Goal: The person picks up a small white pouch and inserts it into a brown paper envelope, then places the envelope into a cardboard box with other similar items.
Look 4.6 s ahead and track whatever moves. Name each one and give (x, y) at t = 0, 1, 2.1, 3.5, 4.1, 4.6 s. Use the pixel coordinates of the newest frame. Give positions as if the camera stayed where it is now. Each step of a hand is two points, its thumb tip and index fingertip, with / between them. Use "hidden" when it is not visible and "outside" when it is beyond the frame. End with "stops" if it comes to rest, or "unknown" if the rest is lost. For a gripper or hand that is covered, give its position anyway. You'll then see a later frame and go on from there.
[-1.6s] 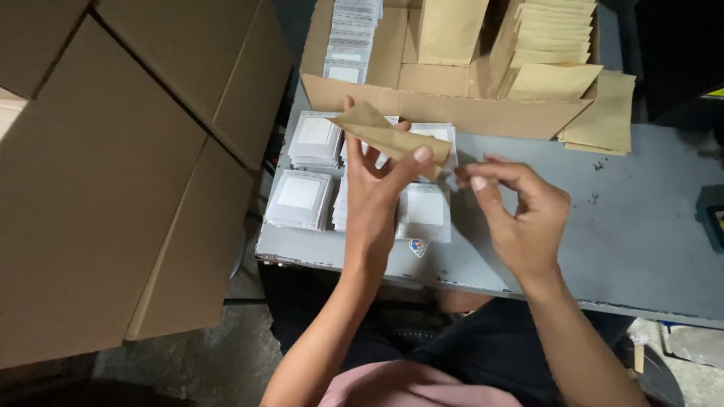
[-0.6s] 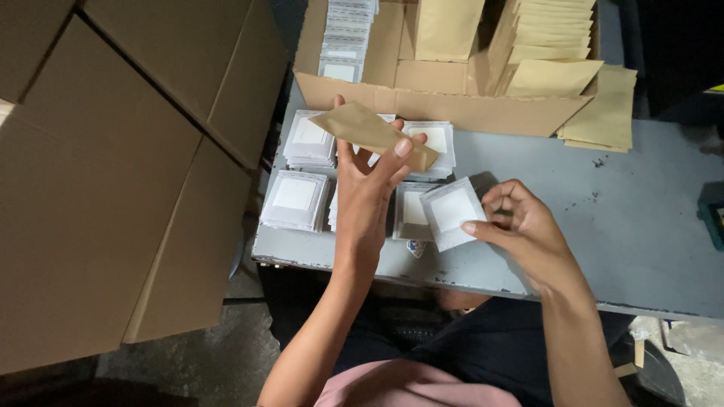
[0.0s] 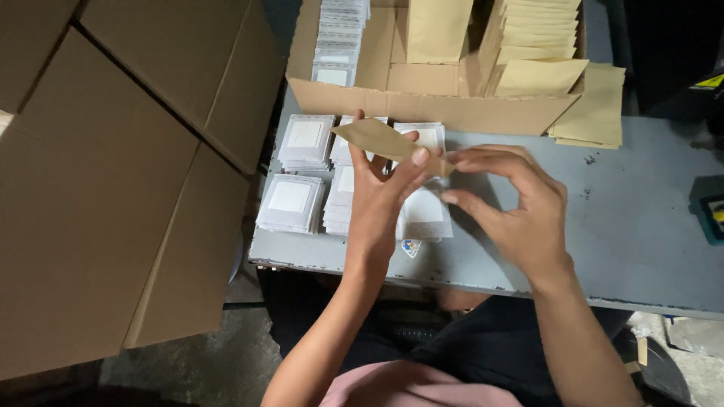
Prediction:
brown paper envelope: (393, 145) (419, 149) (423, 152) (464, 119) (413, 139) (387, 127)
left hand: (430, 154)/(362, 115) (423, 146)/(387, 121) (433, 161)/(424, 145) (405, 158)/(400, 128) (444, 154)/(350, 94) (410, 135)/(328, 95)
right hand: (438, 191)/(461, 163) (453, 149)/(471, 116) (454, 140)/(475, 135) (567, 108)/(506, 123) (459, 223)/(446, 142) (481, 162)/(471, 159)

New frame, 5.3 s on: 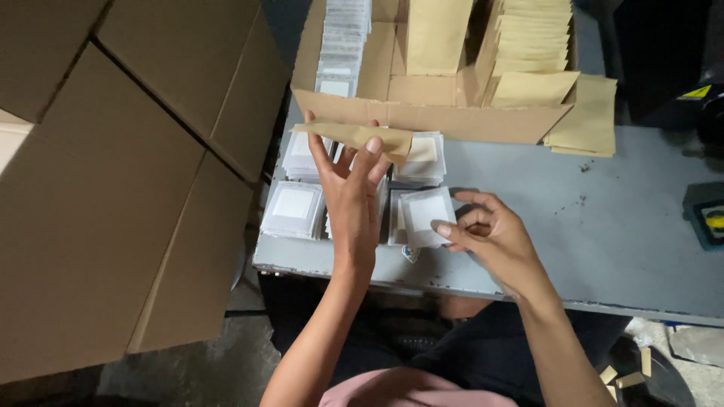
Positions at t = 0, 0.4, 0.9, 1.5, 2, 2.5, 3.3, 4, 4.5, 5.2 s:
brown paper envelope: (356, 138) (361, 134) (388, 106) (417, 86) (456, 101) (457, 106) (531, 93) (453, 106) (495, 155) (500, 147)
small white pouch: (429, 216) (437, 217) (511, 112) (515, 106) (529, 115) hidden hidden hidden hidden hidden
left hand: (375, 142)/(307, 105) (384, 130)/(312, 107) (384, 105)/(351, 109) (452, 73)/(359, 79) (493, 89)/(388, 92) (501, 79)/(399, 93) (475, 85)/(461, 96) (423, 93)/(433, 92) (500, 140)/(486, 133) (494, 166)/(476, 147)
right hand: (440, 226)/(452, 198) (439, 230)/(447, 232) (509, 125)/(545, 106) (508, 107)/(515, 98) (507, 115)/(526, 103) (514, 120)/(529, 84) (548, 92)/(554, 79) (480, 148)/(475, 147) (513, 135)/(513, 78) (512, 115)/(512, 115)

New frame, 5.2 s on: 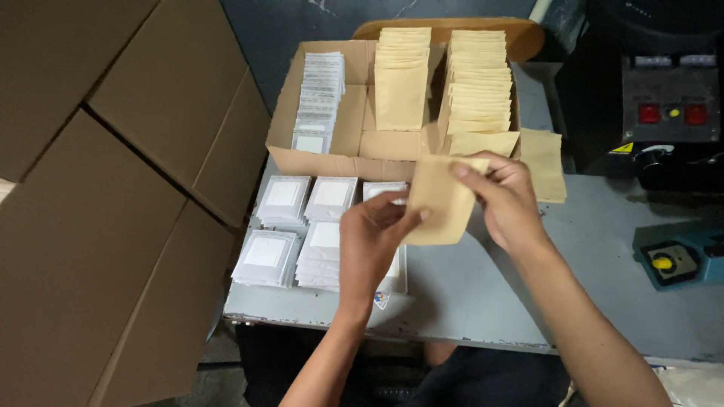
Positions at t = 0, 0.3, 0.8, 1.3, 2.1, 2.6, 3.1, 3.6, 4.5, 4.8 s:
brown paper envelope: (443, 199) (424, 172) (413, 208) (412, 175) (395, 107) (395, 104) stops
left hand: (434, 217)/(420, 199) (413, 201)/(404, 190) (398, 253)/(391, 218) (390, 192)/(387, 170) (366, 96)/(366, 106) (360, 94)/(364, 101) (363, 93)/(361, 102) (367, 93)/(357, 98) (354, 93)/(364, 101) (358, 84)/(363, 69)
right hand: (454, 170)/(455, 170) (422, 210)/(423, 192) (434, 184)/(420, 187) (434, 151)/(428, 162) (428, 83)/(432, 90) (425, 83)/(424, 84) (428, 74)/(427, 85) (423, 85)/(427, 87) (446, 76)/(428, 74) (455, 46)/(452, 31)

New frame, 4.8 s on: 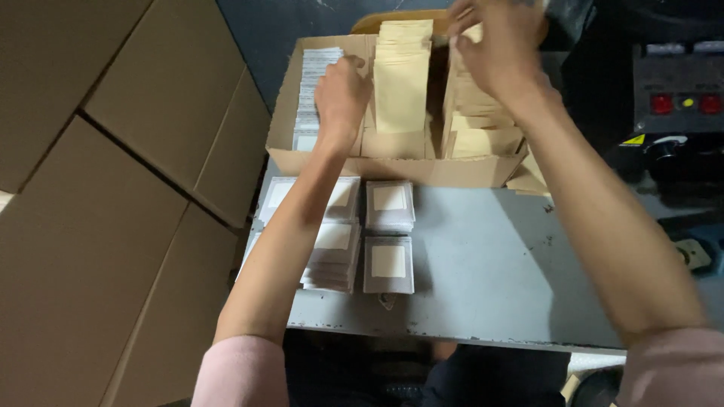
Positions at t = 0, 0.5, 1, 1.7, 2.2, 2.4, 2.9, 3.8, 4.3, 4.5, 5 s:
brown paper envelope: (527, 175) (545, 151) (539, 173) (438, 139) (428, 159) (436, 174) (418, 173) (418, 176) (424, 180) stops
left hand: (356, 79)/(361, 63) (369, 66)/(383, 58) (410, 128)/(417, 116) (406, 164)/(398, 160) (400, 167)/(393, 148) (381, 169)/(402, 153) (392, 181)/(367, 146) (382, 184)/(385, 187) (386, 193)/(386, 193) (389, 195)/(391, 193) (383, 199)/(385, 201)
right hand: (455, 36)/(453, 20) (556, 155)/(564, 135) (551, 184)/(543, 173) (474, 136)/(480, 104) (463, 171)/(465, 133) (484, 161)/(472, 171) (467, 168)/(484, 144) (459, 174)/(477, 160) (457, 169)/(469, 170) (462, 169)/(468, 173) (459, 180)/(470, 176)

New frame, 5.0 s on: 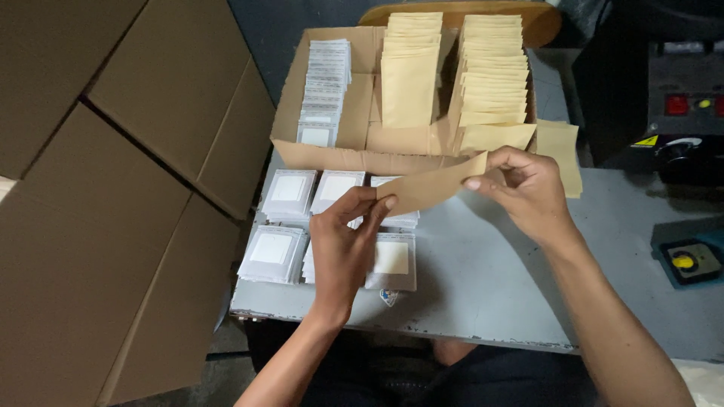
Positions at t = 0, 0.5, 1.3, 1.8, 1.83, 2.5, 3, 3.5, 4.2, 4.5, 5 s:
brown paper envelope: (431, 184) (428, 187) (427, 195) (424, 186) (424, 187) (428, 191) (433, 176) (396, 179) (424, 193) (437, 188) (428, 189)
left hand: (390, 199)/(393, 202) (408, 207)/(394, 201) (412, 209)/(394, 209) (388, 193)/(390, 200) (391, 196)/(391, 201) (391, 207)/(381, 191) (401, 214)/(388, 189) (402, 207)/(320, 164) (369, 198)/(369, 165) (382, 198)/(379, 193) (377, 195)/(373, 185)
right hand: (468, 182)/(479, 178) (460, 192)/(468, 189) (443, 197)/(446, 194) (467, 183)/(475, 196) (465, 182)/(471, 196) (473, 175)/(464, 180) (475, 168)/(466, 171) (418, 231)/(418, 213) (428, 226)/(434, 207) (459, 199)/(454, 193) (470, 199)/(448, 184)

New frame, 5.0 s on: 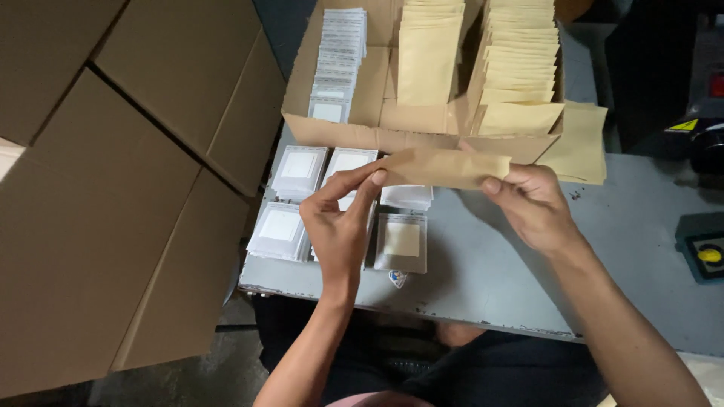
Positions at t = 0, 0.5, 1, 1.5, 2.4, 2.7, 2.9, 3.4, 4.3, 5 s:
brown paper envelope: (445, 168) (434, 181) (440, 140) (396, 165) (341, 166) (332, 163) (331, 163) (356, 159) (397, 170) (394, 167)
small white pouch: (407, 190) (407, 190) (407, 190) (405, 186) (402, 181) (423, 183) (427, 184) (446, 182) (463, 187) (454, 178)
left hand: (390, 173)/(387, 162) (381, 169)/(378, 165) (410, 192)/(349, 131) (420, 179)/(338, 123) (352, 164)/(285, 132) (340, 159)/(280, 130) (335, 156)/(279, 133) (355, 158)/(305, 149) (419, 172)/(341, 154) (404, 164)/(341, 162)
right hand: (487, 180)/(464, 165) (485, 175)/(458, 161) (449, 206)/(455, 154) (421, 224)/(414, 185) (418, 196)/(427, 205) (439, 181)/(446, 185) (433, 188)/(451, 173) (442, 187)/(463, 172) (448, 182)/(467, 177) (456, 175)/(473, 145)

